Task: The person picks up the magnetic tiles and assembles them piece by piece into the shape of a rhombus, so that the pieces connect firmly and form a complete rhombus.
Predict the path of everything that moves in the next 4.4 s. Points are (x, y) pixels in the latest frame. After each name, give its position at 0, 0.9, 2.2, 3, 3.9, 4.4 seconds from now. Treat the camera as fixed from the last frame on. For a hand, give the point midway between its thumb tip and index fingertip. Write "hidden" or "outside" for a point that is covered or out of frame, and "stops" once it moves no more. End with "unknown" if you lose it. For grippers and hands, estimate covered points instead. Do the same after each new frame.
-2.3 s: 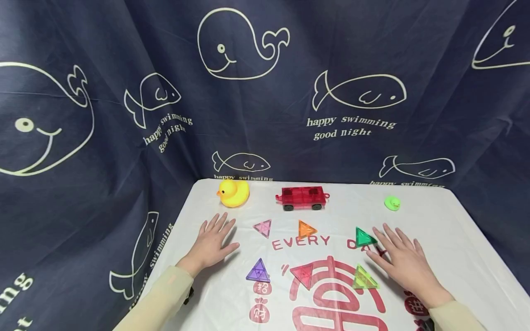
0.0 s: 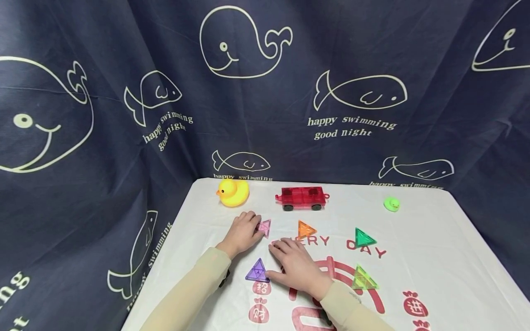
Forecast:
pink triangular magnetic tile: (265, 227) (266, 227) (265, 228) (258, 228) (248, 233) (247, 233)
purple triangular magnetic tile: (258, 271) (258, 271) (259, 269) (263, 265) (266, 253) (267, 246)
left hand: (266, 226) (272, 229) (270, 231) (264, 232) (251, 232) (252, 233)
right hand: (272, 261) (262, 267) (263, 269) (268, 264) (271, 252) (271, 245)

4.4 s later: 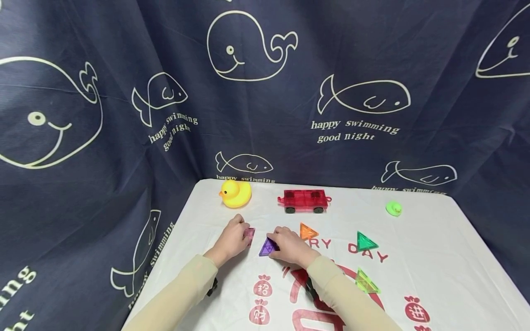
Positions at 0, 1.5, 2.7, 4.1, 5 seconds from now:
left hand: (254, 234) (256, 241) (261, 246) stops
right hand: (273, 247) (273, 244) (269, 243) (287, 235) (311, 235)

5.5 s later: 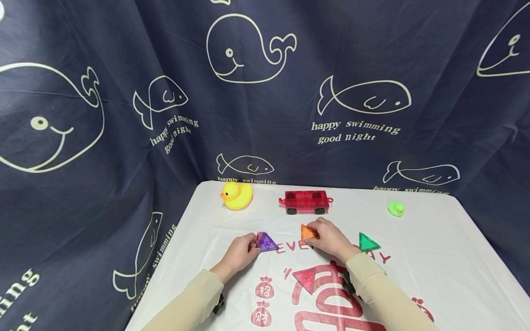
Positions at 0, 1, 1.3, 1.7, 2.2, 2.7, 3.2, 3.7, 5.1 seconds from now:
orange triangular magnetic tile: (307, 233) (298, 233) (294, 234) (290, 234) (285, 233) (281, 234) (275, 235) (272, 236) (270, 237)
right hand: (311, 236) (301, 235) (299, 236) (296, 237) (291, 239) (287, 241) (282, 242) (279, 243) (277, 244)

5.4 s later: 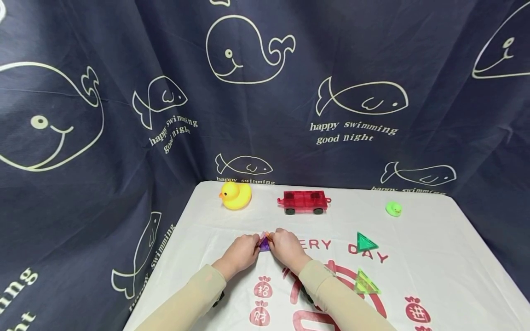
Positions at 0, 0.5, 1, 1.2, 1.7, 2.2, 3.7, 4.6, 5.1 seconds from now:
left hand: (263, 249) (262, 249) (262, 249) (262, 249) (261, 250) (262, 258) (305, 276) (314, 284) (312, 278)
right hand: (276, 243) (275, 244) (274, 243) (274, 242) (275, 242) (300, 235) (367, 240) (364, 244) (357, 245)

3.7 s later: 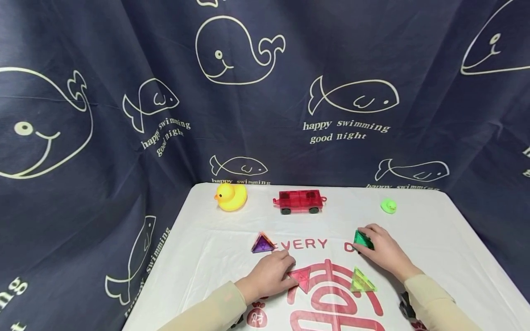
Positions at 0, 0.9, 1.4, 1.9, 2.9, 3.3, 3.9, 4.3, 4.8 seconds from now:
red triangular magnetic tile: (301, 278) (302, 278) (300, 273) (296, 268) (296, 262) (297, 260) (299, 257) stops
dark green triangular magnetic tile: (361, 241) (359, 241) (352, 242) (340, 244) (327, 251) (324, 251) stops
left hand: (301, 276) (310, 284) (308, 278) (303, 272) (303, 267) (304, 264) stops
right hand: (362, 238) (359, 242) (352, 243) (341, 246) (326, 252) (324, 253) stops

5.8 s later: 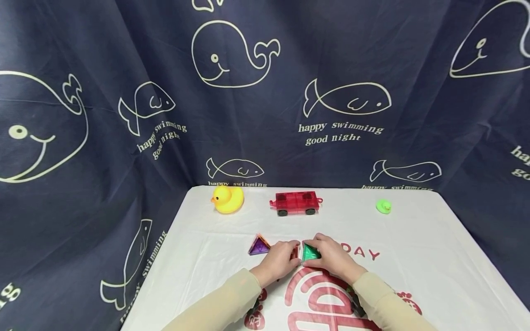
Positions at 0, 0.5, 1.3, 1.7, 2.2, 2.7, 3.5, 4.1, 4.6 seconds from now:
lime green triangular magnetic tile: (354, 287) (354, 287) (354, 287) (354, 287) (354, 287) (354, 287) (355, 279) (353, 272) (345, 265)
right hand: (308, 255) (304, 253) (306, 254) (309, 254) (319, 256) (343, 269) (355, 278) (354, 273) (348, 265)

